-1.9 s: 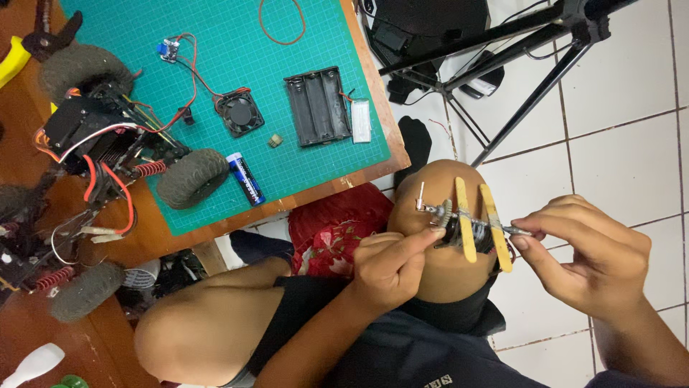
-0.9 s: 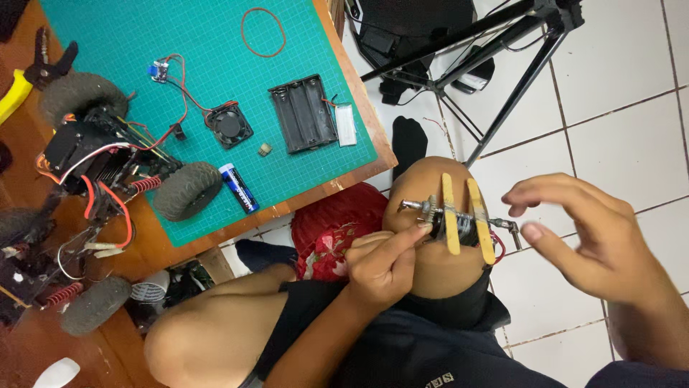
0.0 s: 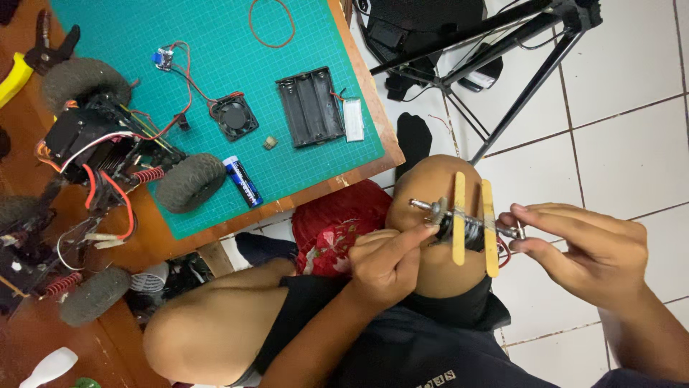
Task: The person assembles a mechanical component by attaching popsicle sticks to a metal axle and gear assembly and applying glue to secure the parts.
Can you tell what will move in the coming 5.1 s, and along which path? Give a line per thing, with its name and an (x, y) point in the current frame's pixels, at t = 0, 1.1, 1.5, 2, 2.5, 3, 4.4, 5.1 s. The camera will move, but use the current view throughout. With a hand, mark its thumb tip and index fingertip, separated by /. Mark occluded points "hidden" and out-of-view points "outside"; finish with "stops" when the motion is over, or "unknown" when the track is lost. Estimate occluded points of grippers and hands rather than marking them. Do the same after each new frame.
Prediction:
right hand: (515, 239)/(521, 206) (519, 254)/(505, 232) (514, 256)/(503, 236) (511, 242)/(512, 224) (520, 240)/(517, 234) (514, 228)/(524, 207) (501, 227)/(507, 219) (503, 222)/(500, 225)

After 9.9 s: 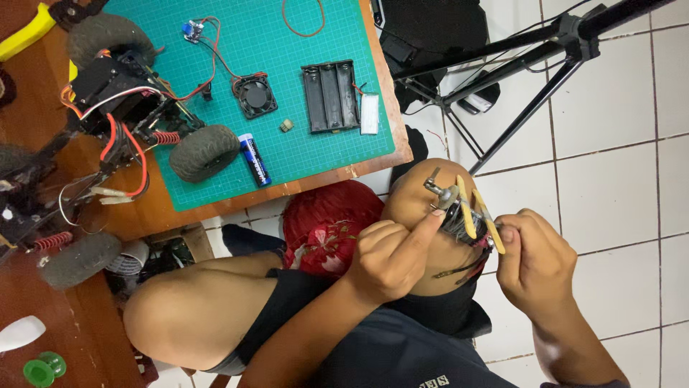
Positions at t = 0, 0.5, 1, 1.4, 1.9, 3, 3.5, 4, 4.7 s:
motor, gear and axle assembly with popsicle sticks: (475, 218) (472, 216) (465, 223) (466, 217) (463, 224) (453, 230) (453, 227) (449, 232) (448, 227)
left hand: (415, 233)/(433, 207) (415, 229)/(429, 207) (416, 227)/(429, 210) (411, 228)/(428, 212) (410, 229)/(424, 218) (406, 233)/(415, 224) (418, 247)/(421, 226) (406, 250)/(425, 242) (422, 272)/(410, 230)
right hand: (510, 219)/(499, 225) (504, 222)/(513, 218) (495, 232)/(500, 227) (498, 227)/(506, 215) (493, 242)/(506, 225) (485, 234)/(493, 225) (484, 229)/(492, 229) (485, 227)/(488, 244) (474, 238)/(498, 226)

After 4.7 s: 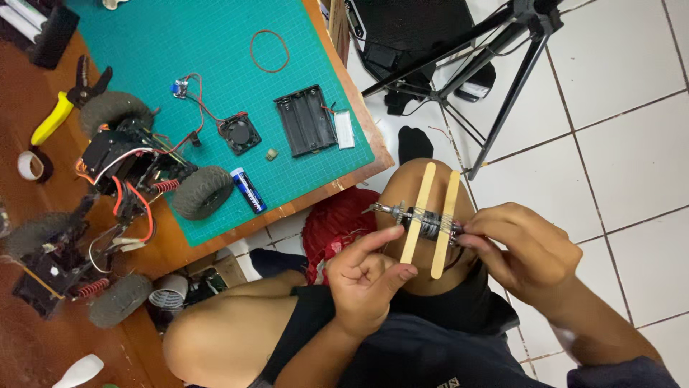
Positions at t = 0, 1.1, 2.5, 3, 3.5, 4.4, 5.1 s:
motor, gear and axle assembly with popsicle sticks: (430, 223) (430, 218) (433, 220) (435, 221) (434, 220) hidden (563, 244)
small white glue bottle: (80, 371) (80, 371) (80, 371) (80, 371) (80, 371) (80, 371) (90, 185)
left hand: (411, 268)/(397, 229) (417, 262)/(397, 226) (416, 262)/(397, 225) (419, 262)/(401, 224) (418, 262)/(399, 223) (648, 349)/(632, 331) (142, 202)/(113, 203)
right hand: (455, 232)/(472, 219) (464, 228)/(471, 212) (471, 230)/(479, 213) (475, 225)/(478, 233) (471, 235)/(477, 215) (593, 330)/(611, 317) (528, 271)/(529, 257)

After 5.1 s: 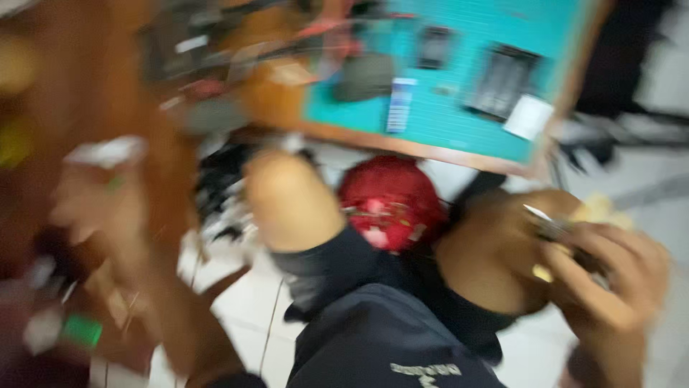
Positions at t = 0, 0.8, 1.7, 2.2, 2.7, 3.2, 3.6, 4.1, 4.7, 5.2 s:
motor, gear and axle assembly with popsicle sticks: (587, 246) (442, 214) (454, 205) (447, 207) (449, 213) (449, 211) (440, 216) (437, 213) (438, 209) (427, 217)
small white glue bottle: (105, 152) (135, 374) (393, 231) (383, 232) (379, 246) (372, 249) (346, 228) (371, 219) (380, 232) (336, 239)
left hand: (156, 173)/(128, 172) (178, 343)/(170, 324) (427, 236)/(422, 207) (424, 238)/(418, 210) (425, 244)/(418, 218) (426, 247)/(416, 218) (404, 224)/(381, 197) (412, 223)/(409, 205) (429, 220)/(418, 197) (375, 237)/(352, 213)
right hand: (545, 271)/(549, 256) (444, 239)/(423, 232) (455, 239)/(444, 238) (453, 242)/(445, 238) (462, 254)/(457, 252) (471, 257)/(470, 250) (472, 265)/(462, 250) (484, 287)/(471, 271) (475, 258)/(450, 242) (454, 251)/(451, 237)

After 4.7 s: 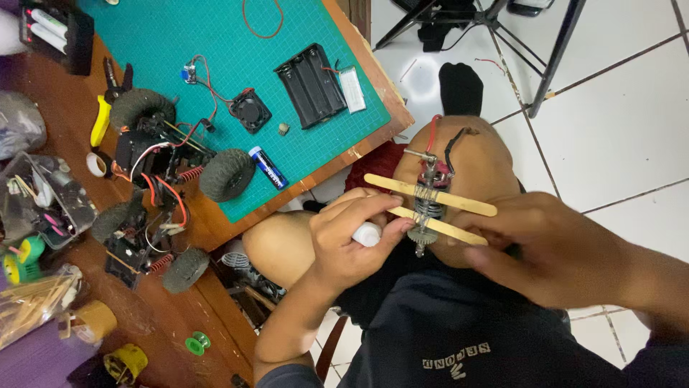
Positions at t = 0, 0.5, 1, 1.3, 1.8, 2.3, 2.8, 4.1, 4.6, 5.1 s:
motor, gear and axle assembly with popsicle sticks: (428, 205) (423, 211) (365, 247) (363, 252) (289, 278) (209, 296) (189, 298) (185, 305) (184, 307) (191, 286)
small white glue bottle: (367, 234) (329, 241) (292, 293) (280, 321) (211, 375) outside outside outside outside outside
left hand: (414, 220)/(397, 198) (357, 241)/(325, 222) (273, 313)/(287, 276) (257, 338)/(275, 303) outside/(199, 358) outside/(147, 376) outside/(123, 387) outside/(115, 387) outside outside
right hand: (474, 255)/(452, 236) (452, 247)/(451, 231) (402, 275)/(404, 272) (398, 279)/(418, 283) (323, 310)/(347, 307) (242, 321)/(270, 314) (220, 320)/(244, 311) (217, 325)/(237, 317) (216, 327)/(226, 317) (223, 308)/(245, 300)

